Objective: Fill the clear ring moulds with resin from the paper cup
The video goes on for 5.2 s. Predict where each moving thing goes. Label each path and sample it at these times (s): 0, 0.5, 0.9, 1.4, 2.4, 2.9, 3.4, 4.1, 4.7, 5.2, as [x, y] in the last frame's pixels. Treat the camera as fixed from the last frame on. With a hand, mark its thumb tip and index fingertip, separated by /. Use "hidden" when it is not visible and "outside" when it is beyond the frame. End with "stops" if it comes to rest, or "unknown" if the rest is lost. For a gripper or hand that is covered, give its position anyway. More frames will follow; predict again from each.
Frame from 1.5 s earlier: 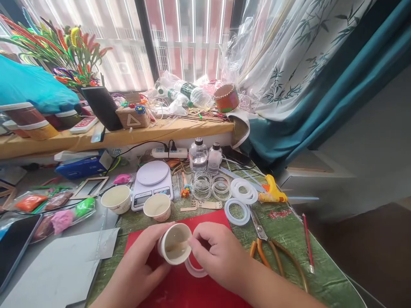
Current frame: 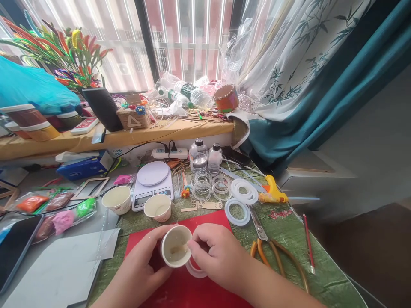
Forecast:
wooden stirring stick: [182, 248] [181, 244] [184, 249] [181, 247] [186, 243] [187, 241] [186, 248] [182, 242] [184, 241] [186, 237]

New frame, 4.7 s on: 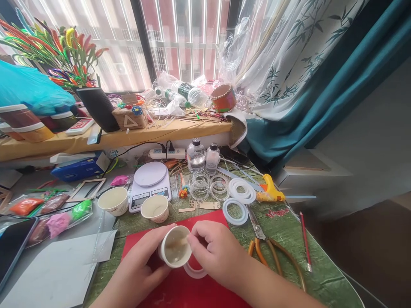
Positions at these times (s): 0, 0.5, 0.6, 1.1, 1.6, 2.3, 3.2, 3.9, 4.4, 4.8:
wooden stirring stick: [181, 242] [184, 238] [181, 247] [185, 232] [183, 240] [179, 244] [183, 247] [185, 237] [180, 244] [179, 244]

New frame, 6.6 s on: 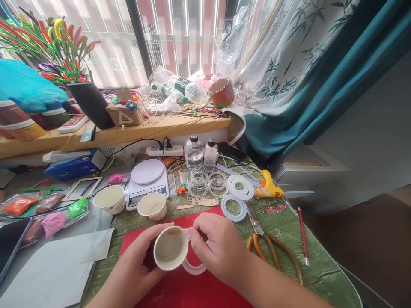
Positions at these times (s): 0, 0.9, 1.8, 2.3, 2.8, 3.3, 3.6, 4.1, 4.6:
wooden stirring stick: [180, 232] [177, 233] [180, 233] [172, 242] [179, 231] [177, 242] [181, 242] [181, 237] [181, 238]
right hand: [191, 231]/[204, 245] [190, 223]/[200, 238] [192, 235]/[204, 247] [179, 229]/[193, 240] [192, 225]/[201, 240] [186, 237]/[200, 249] stops

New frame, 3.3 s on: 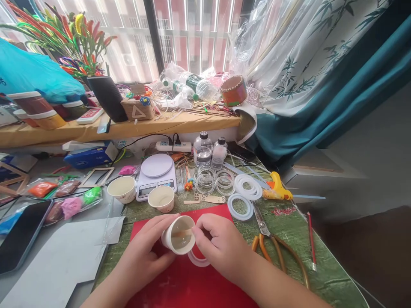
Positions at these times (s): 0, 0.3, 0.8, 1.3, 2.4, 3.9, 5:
left hand: [170, 244]/[180, 220] [174, 247]/[183, 221] [174, 248]/[184, 222] [173, 248]/[184, 222] [179, 248]/[185, 221] stops

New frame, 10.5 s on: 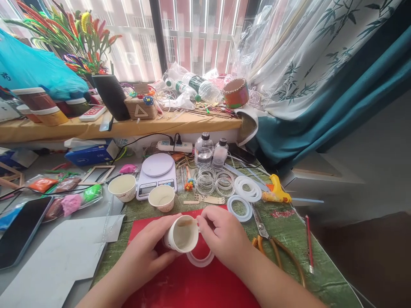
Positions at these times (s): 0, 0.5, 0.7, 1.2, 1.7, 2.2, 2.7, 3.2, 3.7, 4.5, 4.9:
wooden stirring stick: [190, 223] [191, 233] [189, 233] [187, 238] [186, 228] [190, 230] [188, 238] [185, 234] [187, 228] [190, 225] [185, 236]
right hand: [198, 222]/[208, 233] [195, 228]/[206, 239] [195, 229]/[206, 240] [194, 229]/[204, 241] [195, 228]/[206, 240] [195, 230]/[207, 241] [194, 231]/[203, 241] [193, 231]/[202, 241] [195, 228]/[205, 238] [197, 224]/[206, 236] [195, 227]/[204, 240]

